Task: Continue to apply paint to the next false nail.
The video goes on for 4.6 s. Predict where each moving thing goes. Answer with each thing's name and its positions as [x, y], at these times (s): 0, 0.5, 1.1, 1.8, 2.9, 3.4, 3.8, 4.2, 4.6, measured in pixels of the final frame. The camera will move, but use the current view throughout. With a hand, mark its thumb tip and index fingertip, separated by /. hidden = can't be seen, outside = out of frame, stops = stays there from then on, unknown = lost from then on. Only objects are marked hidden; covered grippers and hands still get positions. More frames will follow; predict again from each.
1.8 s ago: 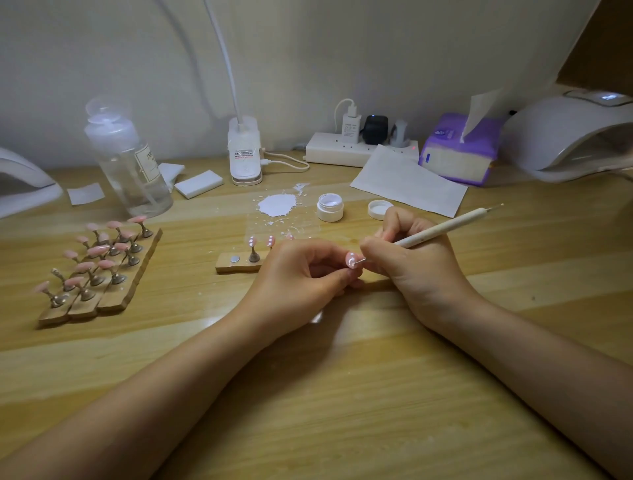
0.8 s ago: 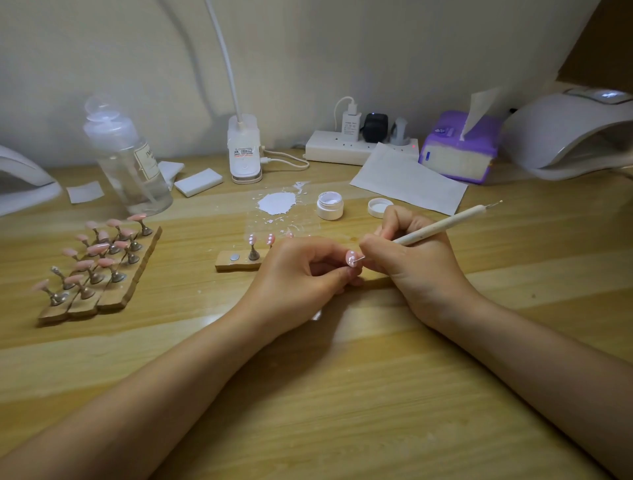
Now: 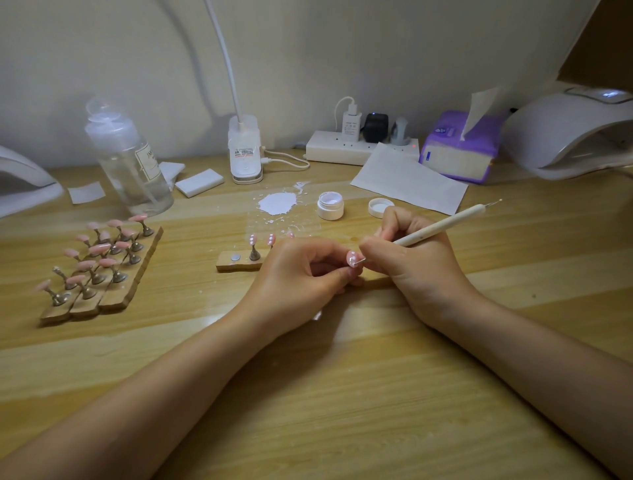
right hand: [355, 252]/[385, 250] [352, 250]/[385, 249] [356, 250]/[384, 247] [353, 241]/[389, 243] [358, 237]/[391, 240] stops

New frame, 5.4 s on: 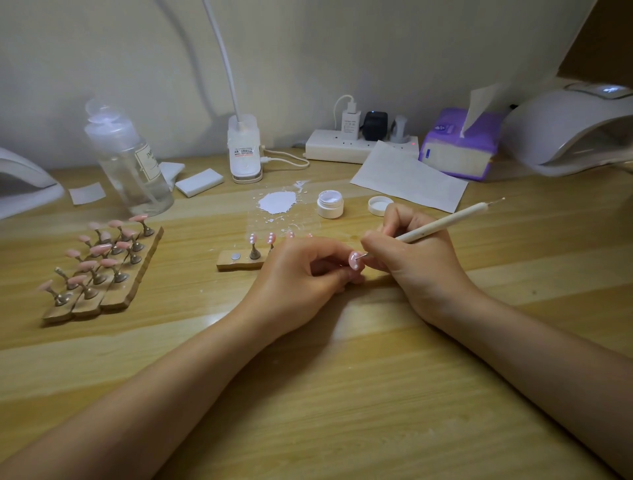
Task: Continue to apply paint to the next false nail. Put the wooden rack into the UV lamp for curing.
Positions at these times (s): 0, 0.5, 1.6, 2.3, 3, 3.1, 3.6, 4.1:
white dotting pen: [436, 226] [437, 225] [433, 227] [450, 222] [452, 222] [451, 222] [444, 233] [365, 275]
pink false nail with white dots on a metal stand: [354, 261] [353, 260] [354, 260] [323, 212] [219, 235] [219, 237] [228, 237] [228, 237]
wooden rack with dotted nails: [259, 260] [259, 260] [259, 260] [259, 260] [259, 260] [259, 260] [271, 258] [277, 246]
left hand: [355, 272]/[372, 266] [353, 271]/[371, 265] [355, 271]/[370, 264] [328, 207]/[331, 190] [235, 243]/[241, 207] [235, 245]/[243, 212] [244, 267]/[246, 208] [249, 256]/[250, 203]
right hand: [357, 239]/[388, 241] [357, 236]/[395, 240] [357, 249]/[388, 247] [379, 198]/[413, 223] [374, 203]/[407, 228] [373, 203]/[405, 228] [353, 212]/[380, 223] [365, 242]/[336, 225]

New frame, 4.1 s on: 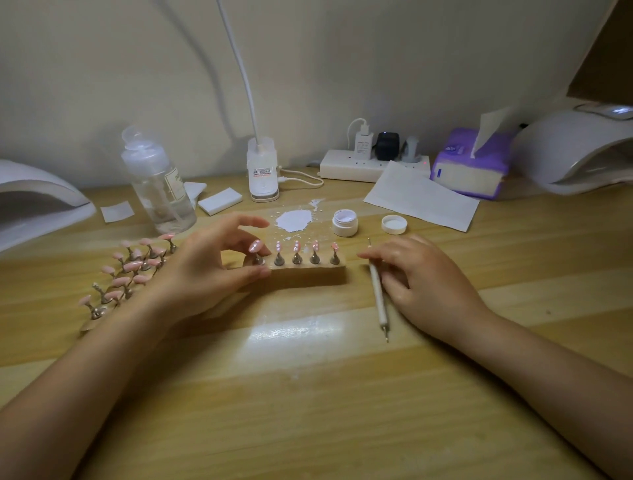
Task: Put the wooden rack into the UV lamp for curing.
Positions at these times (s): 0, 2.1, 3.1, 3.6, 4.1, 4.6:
wooden rack with dotted nails: [295, 263] hidden [609, 172] stops

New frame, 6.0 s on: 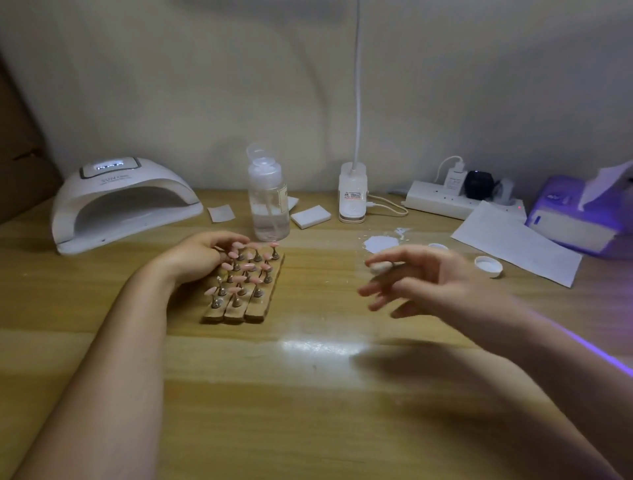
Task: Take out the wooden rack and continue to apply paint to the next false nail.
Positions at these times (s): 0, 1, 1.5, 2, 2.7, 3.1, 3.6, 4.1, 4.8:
white dotting pen: hidden [352, 276] [508, 306] [543, 302] [515, 313] [511, 304] [557, 273] [561, 246] [479, 231]
wooden rack with plain pink nails: [264, 286] [312, 274] [449, 302] [455, 302] [452, 300] [451, 303] [409, 291] stops
pink false nail on a metal stand: [256, 285] [256, 285] [256, 285] [256, 285] [455, 291] [471, 290] [493, 318] [486, 315] [479, 309]
left hand: [220, 254]/[253, 241] [231, 190]/[258, 178] [472, 292]/[479, 244] [422, 303]/[419, 291] [471, 298]/[463, 284] [478, 289]/[474, 290] [499, 329]/[509, 333] [483, 321]/[494, 329] [481, 310]/[489, 320]
right hand: [382, 282]/[365, 271] [331, 285]/[344, 259] [474, 311]/[490, 292] [495, 303]/[515, 287] [471, 310]/[503, 298] [476, 306]/[492, 287] [551, 255]/[582, 218] [512, 208]/[511, 231] [447, 213]/[469, 245]

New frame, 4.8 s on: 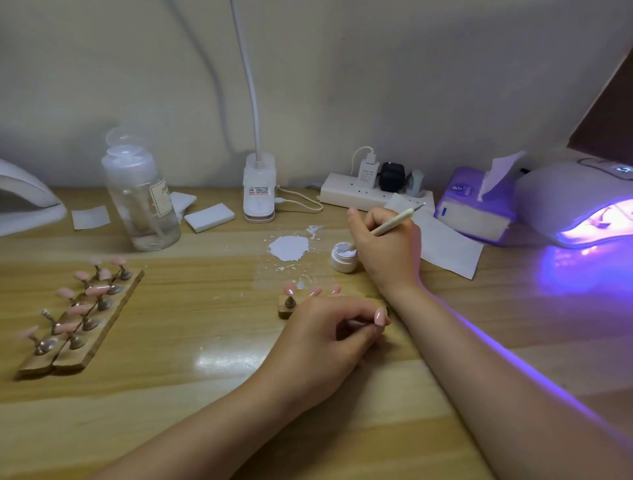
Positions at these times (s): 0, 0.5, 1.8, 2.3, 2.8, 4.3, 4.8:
white dotting pen: [386, 227] [384, 227] [479, 300] [476, 297] stops
left hand: [382, 317]/[388, 330] [381, 317]/[386, 330] [401, 327]/[416, 316] [389, 330]/[410, 330] [394, 329]/[415, 335] [391, 329]/[407, 332] [392, 328]/[412, 329]
right hand: [352, 207]/[374, 243] [353, 211]/[371, 243] [389, 284]/[428, 305] [389, 289]/[422, 304] stops

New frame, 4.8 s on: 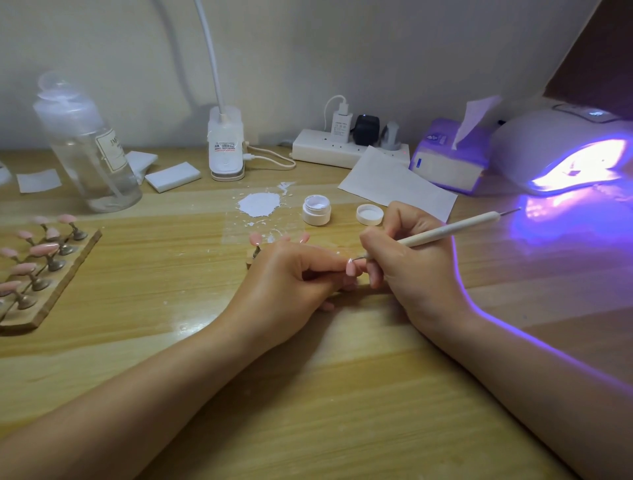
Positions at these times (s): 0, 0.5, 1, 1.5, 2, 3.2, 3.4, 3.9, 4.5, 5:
white dotting pen: [439, 233] [439, 232] [438, 232] [456, 233] [451, 196] [354, 174] [354, 174] [457, 99] [442, 234] [438, 232]
left hand: [360, 270]/[379, 269] [359, 270]/[376, 273] [355, 275]/[374, 275] [355, 273]/[369, 267] [358, 275]/[367, 274] [357, 263]/[363, 260] [357, 265]/[366, 256] [358, 263]/[369, 266] [357, 268]/[368, 268] [357, 271]/[369, 274]
right hand: [357, 234]/[386, 244] [356, 234]/[388, 245] [357, 233]/[388, 244] [369, 205]/[401, 238] [376, 142]/[393, 172] [311, 161]/[339, 195] [311, 160]/[340, 194] [408, 19]/[405, 85] [359, 224]/[392, 245] [355, 236]/[386, 247]

